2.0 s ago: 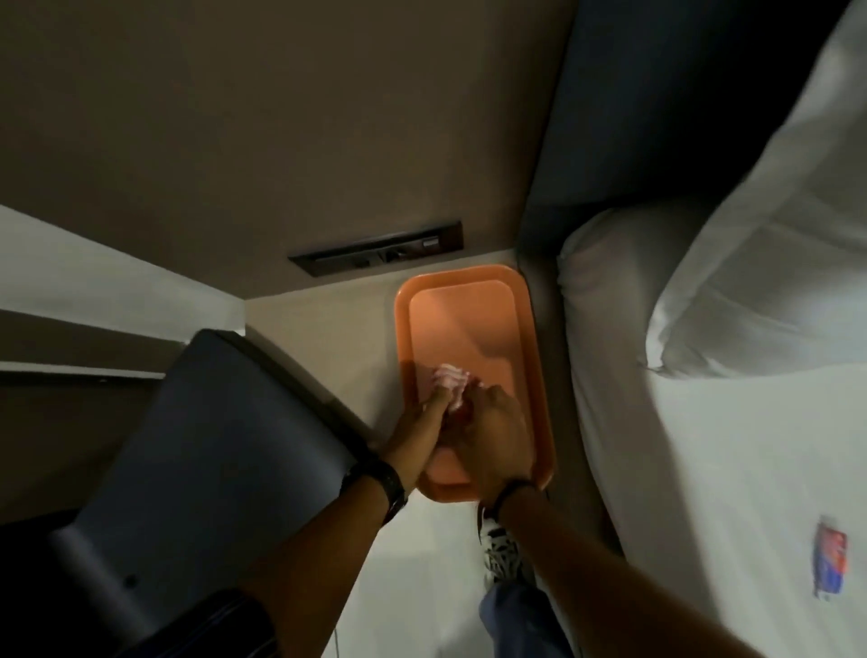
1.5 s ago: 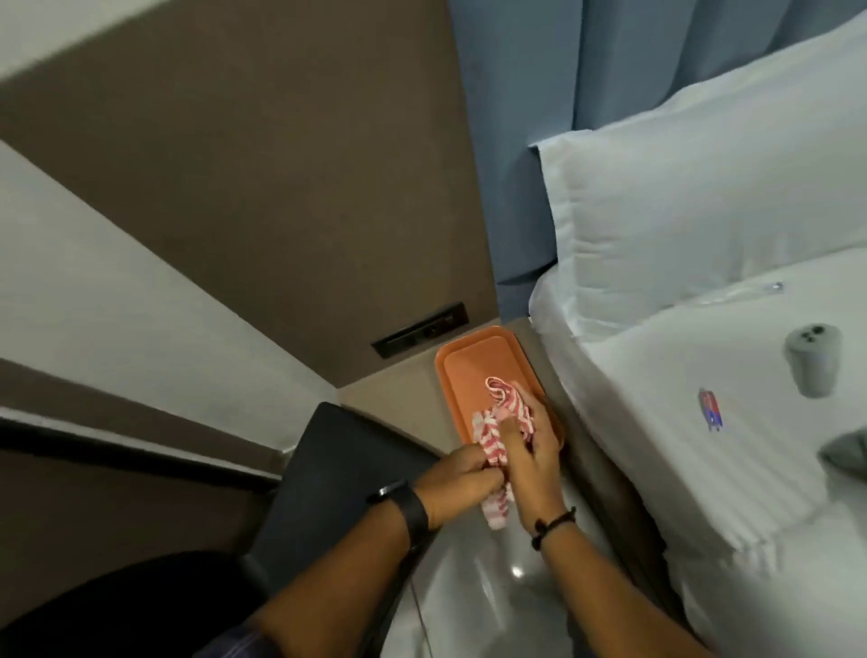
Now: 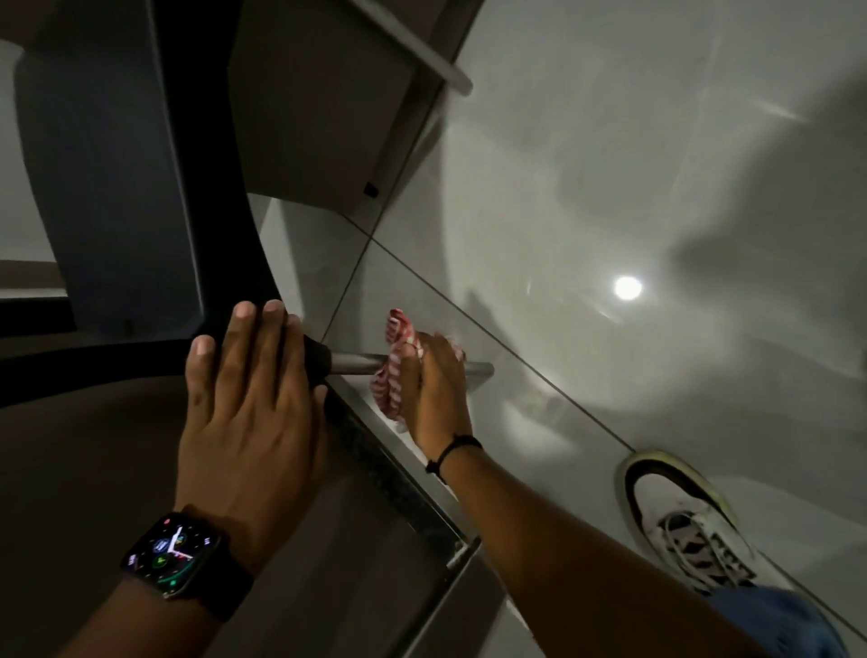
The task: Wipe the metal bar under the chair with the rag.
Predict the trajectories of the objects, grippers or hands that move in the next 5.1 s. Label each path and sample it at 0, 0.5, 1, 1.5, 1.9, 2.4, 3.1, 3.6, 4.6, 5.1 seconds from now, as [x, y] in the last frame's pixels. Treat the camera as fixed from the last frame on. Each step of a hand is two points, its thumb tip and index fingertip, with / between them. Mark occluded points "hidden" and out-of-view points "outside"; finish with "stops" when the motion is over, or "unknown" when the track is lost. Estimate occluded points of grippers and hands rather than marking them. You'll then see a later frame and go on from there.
red and white checkered rag: [398, 366] [416, 348] [432, 354] [411, 368] [375, 344] [385, 354] [363, 345] [403, 359] [411, 358] [392, 235]
left hand: [312, 383]/[274, 314] [305, 381]/[285, 314] [309, 363]/[284, 303] [264, 333]/[251, 277] [263, 363]/[264, 283] [268, 357]/[267, 266] [269, 395]/[282, 295] [271, 371]/[292, 285] [284, 348]/[287, 285] unknown
right hand: [407, 348]/[397, 342] [403, 338]/[401, 335] [441, 335]/[423, 353] [411, 353]/[407, 339] [344, 330]/[323, 296] [391, 328]/[367, 316] [303, 344]/[290, 335] [380, 354]/[372, 339] [371, 342]/[382, 363] unknown

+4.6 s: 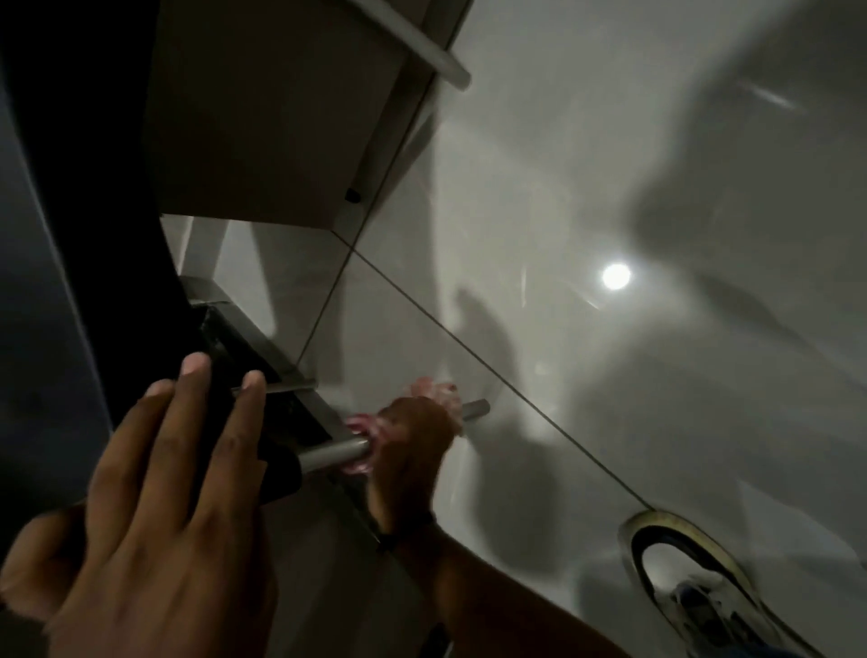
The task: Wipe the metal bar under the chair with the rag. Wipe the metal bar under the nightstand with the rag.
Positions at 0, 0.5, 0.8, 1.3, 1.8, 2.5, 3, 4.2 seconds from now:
red and white checkered rag: [404, 423] [383, 295] [364, 176] outside outside outside outside outside

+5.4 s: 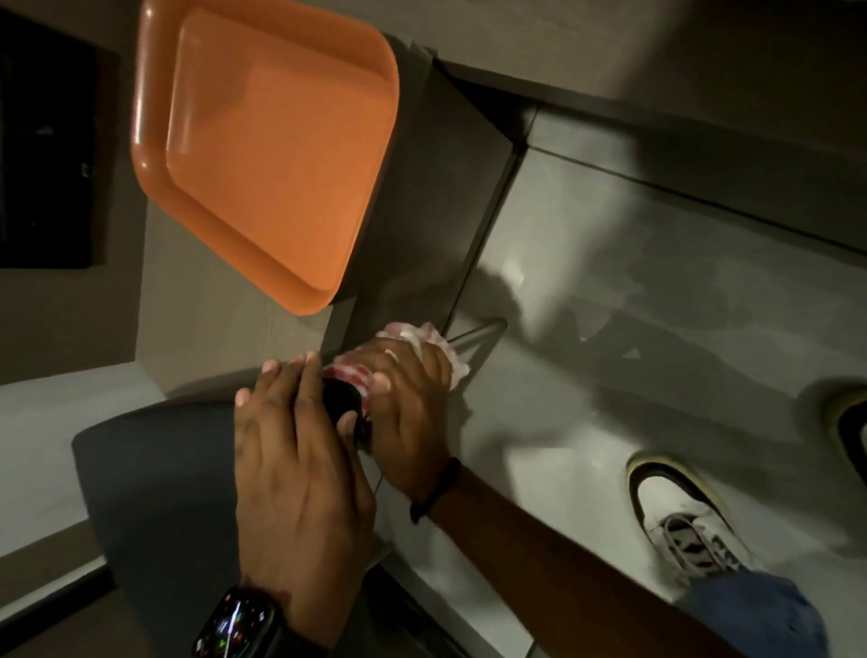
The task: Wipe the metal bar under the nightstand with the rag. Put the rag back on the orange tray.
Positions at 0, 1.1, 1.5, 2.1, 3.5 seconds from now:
red and white checkered rag: [400, 358] [394, 359] [458, 339] [456, 345] [252, 151]
left hand: [339, 417]/[305, 364] [332, 410]/[297, 358] [328, 410]/[295, 360] [328, 410]/[297, 359] [203, 194]/[202, 180]
right hand: [382, 356]/[348, 360] [361, 372]/[338, 354] [441, 329]/[422, 320] [456, 336]/[435, 338] [264, 99]/[258, 59]

